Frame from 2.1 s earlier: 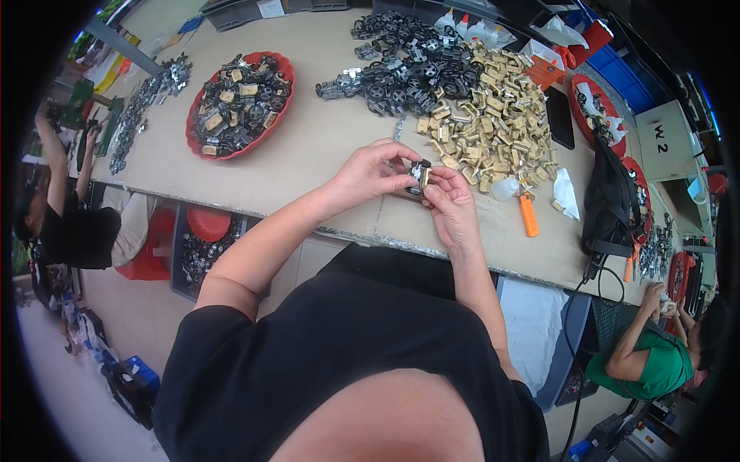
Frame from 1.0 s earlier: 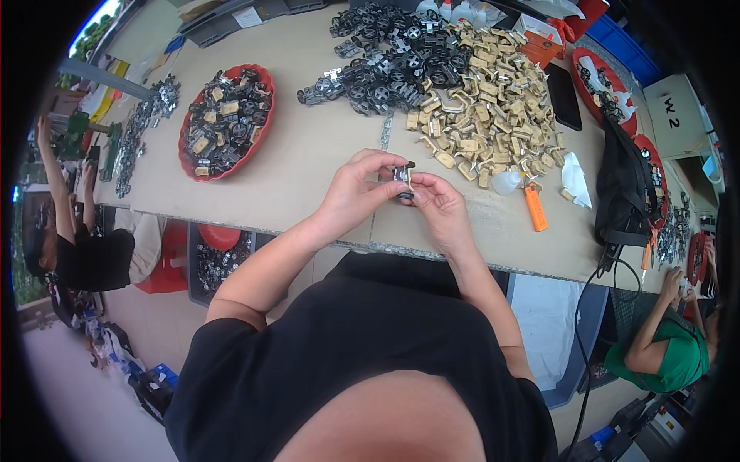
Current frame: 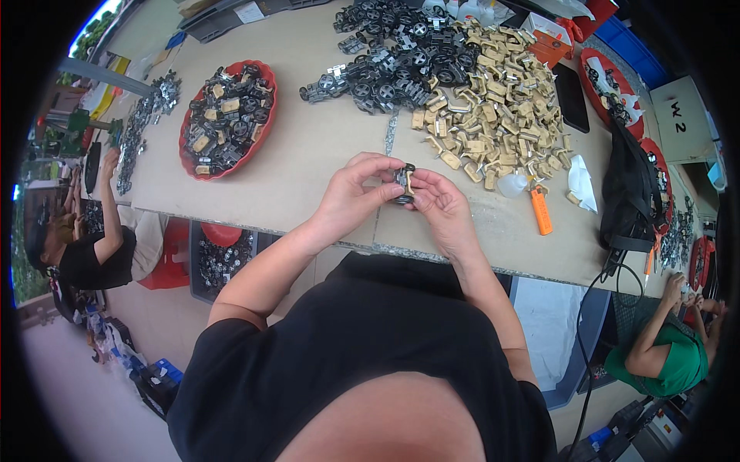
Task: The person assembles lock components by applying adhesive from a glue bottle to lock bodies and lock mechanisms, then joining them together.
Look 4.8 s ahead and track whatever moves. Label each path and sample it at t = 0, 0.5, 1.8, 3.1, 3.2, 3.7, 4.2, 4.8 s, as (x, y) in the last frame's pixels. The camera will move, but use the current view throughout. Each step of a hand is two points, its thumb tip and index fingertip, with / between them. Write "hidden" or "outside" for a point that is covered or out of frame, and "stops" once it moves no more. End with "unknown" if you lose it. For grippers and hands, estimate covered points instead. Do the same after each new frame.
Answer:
assembled lock with brass body: (405, 184) (404, 185) (408, 185) (398, 201) (398, 200) (398, 197) (421, 189) (408, 173)
left hand: (400, 190)/(404, 168) (400, 192)/(404, 170) (402, 196)/(399, 177) (396, 214)/(399, 197) (396, 215)/(399, 196) (395, 213)/(399, 193) (392, 194)/(403, 189) (398, 183)/(403, 158)
right hand: (417, 196)/(415, 173) (417, 199)/(417, 173) (407, 207)/(414, 181) (408, 215)/(410, 200) (408, 213)/(411, 198) (407, 211)/(409, 194) (415, 191)/(415, 174) (411, 186)/(415, 163)

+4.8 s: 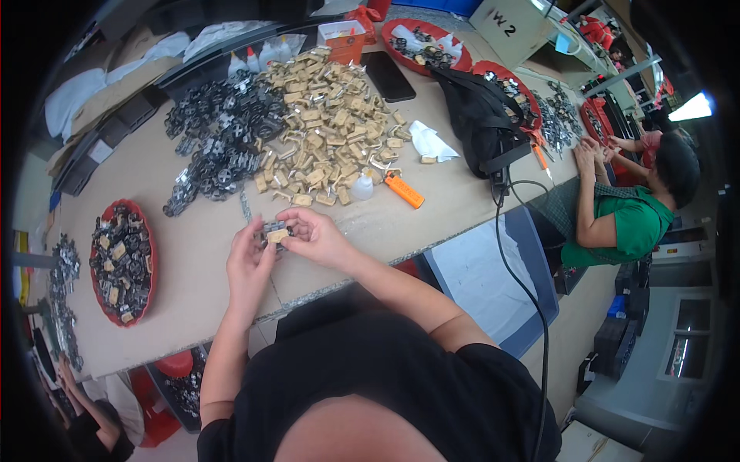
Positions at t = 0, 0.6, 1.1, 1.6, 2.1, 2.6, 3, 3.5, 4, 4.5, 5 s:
left hand: (273, 246)/(266, 224) (289, 249)/(287, 223) (280, 247)/(274, 223) (271, 255)/(265, 232) (288, 247)/(282, 221) (287, 250)/(282, 224) (288, 249)/(283, 222) (286, 245)/(284, 224) (277, 234)/(280, 223) (268, 219)/(283, 235) (288, 242)/(285, 227)
right hand: (284, 243)/(278, 222) (297, 243)/(293, 218) (286, 246)/(280, 223) (281, 255)/(272, 230) (294, 239)/(291, 218) (295, 239)/(290, 220) (296, 243)/(290, 219) (295, 244)/(289, 219) (293, 235)/(290, 216) (290, 223)/(294, 232) (294, 237)/(291, 220)

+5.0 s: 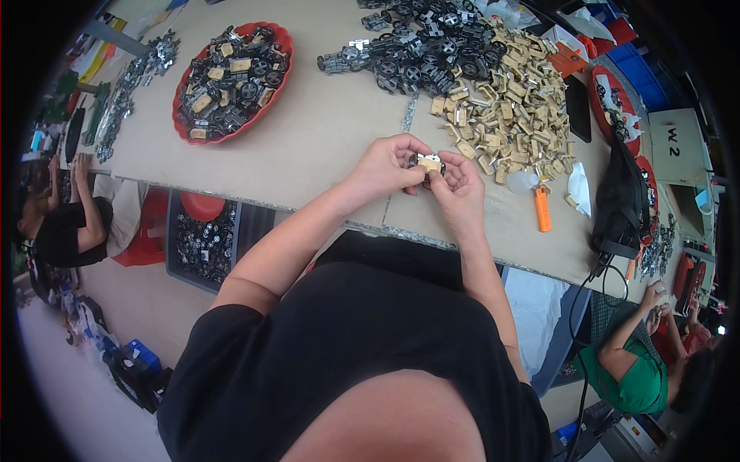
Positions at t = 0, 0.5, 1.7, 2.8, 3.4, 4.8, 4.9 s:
assembled lock with brass body: (428, 164) (426, 166) (425, 164) (200, 80) hidden hidden hidden
white glue bottle: (521, 181) (521, 181) (521, 181) (521, 181) (521, 181) (496, 165) (496, 165)
brass lock body: hidden hidden hidden hidden (444, 128) (435, 153) (435, 154)
left hand: (426, 172)/(431, 158) (423, 177)/(430, 160) (424, 166)/(429, 157) (212, 84)/(209, 72) (451, 148)/(454, 130) (438, 158)/(444, 150) (438, 161)/(444, 152)
right hand: (433, 173)/(439, 156) (437, 169)/(441, 155) (430, 175)/(438, 154) (425, 171)/(428, 158) (529, 193)/(540, 190) (511, 167)/(507, 159) (510, 168)/(506, 159)

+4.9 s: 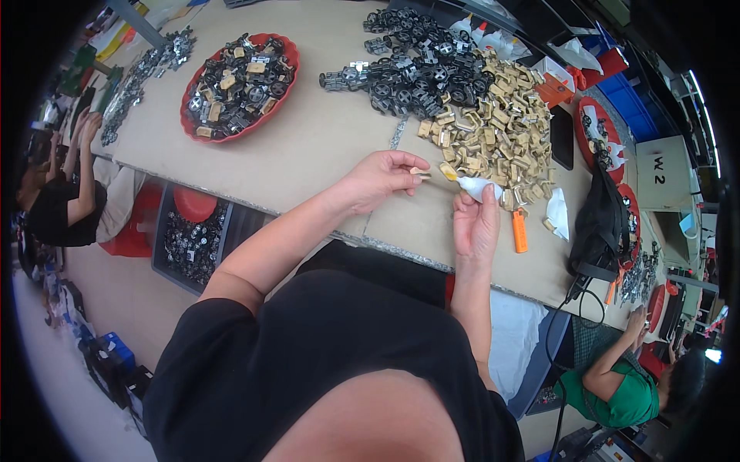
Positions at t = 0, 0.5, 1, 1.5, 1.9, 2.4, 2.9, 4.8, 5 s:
white glue bottle: (476, 187) (475, 201) (468, 204) (465, 205) (464, 206) (464, 205) (465, 204) (468, 202) (480, 204)
right hand: (490, 190)/(487, 182) (481, 201)/(480, 191) (469, 204)/(476, 195) (465, 206)/(473, 197) (462, 207)/(471, 199) (463, 206)/(471, 198) (463, 205)/(471, 198) (465, 203)/(474, 195) (479, 204)/(485, 197)

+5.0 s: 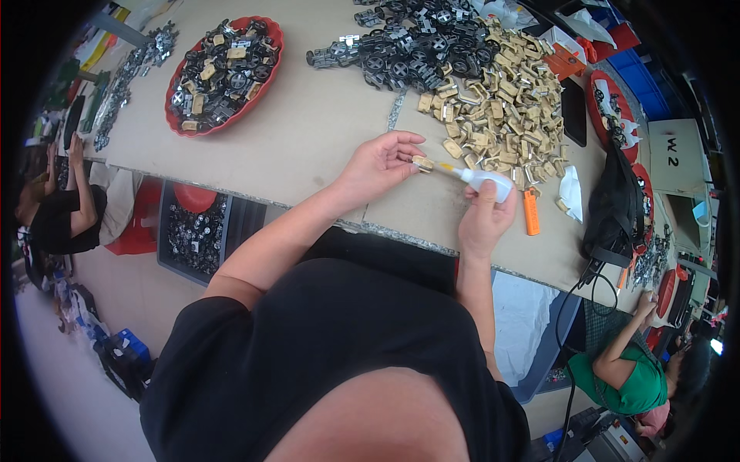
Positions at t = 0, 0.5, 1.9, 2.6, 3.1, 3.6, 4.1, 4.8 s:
white glue bottle: (487, 182) (521, 191) (508, 185) stops
brass lock body: (422, 163) (422, 167) (455, 182) (457, 178) (452, 178) (449, 175) (420, 175) (410, 175)
dark metal lock mechanism: hidden hidden hidden (342, 69) (378, 134) (366, 138) (409, 175) (401, 172)
left hand: (416, 170)/(423, 143) (413, 175)/(426, 147) (443, 182)/(458, 147) (332, 65)/(342, 55) (352, 151)/(373, 152) (375, 150)/(361, 118) (401, 192)/(422, 162) (397, 184)/(414, 161)
right hand: (486, 183)/(492, 174) (518, 189)/(534, 182) (473, 195)/(444, 166) (476, 191)/(449, 166) (472, 191)/(448, 165) (459, 193)/(448, 162) (422, 194)/(429, 165) (414, 192)/(417, 165)

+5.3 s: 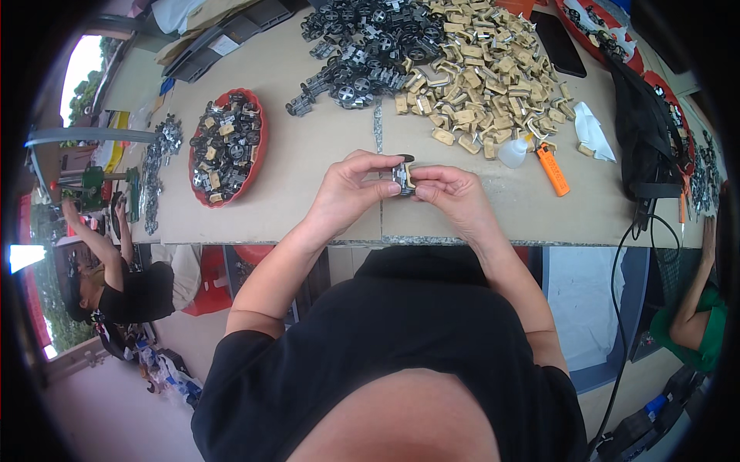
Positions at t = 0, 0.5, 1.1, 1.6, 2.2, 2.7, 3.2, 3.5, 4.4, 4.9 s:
brass lock body: (408, 177) (408, 185) (401, 199) (402, 199) (410, 190) stops
dark metal lock mechanism: (401, 177) (402, 186) (396, 204) (397, 203) (405, 181) stops
left hand: (398, 190)/(403, 164) (397, 197)/(395, 177) (386, 213)/(391, 195) (391, 214)/(395, 200) (386, 207)/(396, 199) (402, 202)/(407, 172) (403, 198)/(409, 168) stops
right hand: (419, 193)/(413, 170) (406, 210)/(410, 183) (408, 218)/(408, 199) (410, 215)/(411, 200) (412, 200)/(411, 172) (415, 200)/(414, 172) (414, 195)/(415, 169) (414, 189)/(416, 168) (414, 194)/(417, 167) (413, 196)/(416, 169)

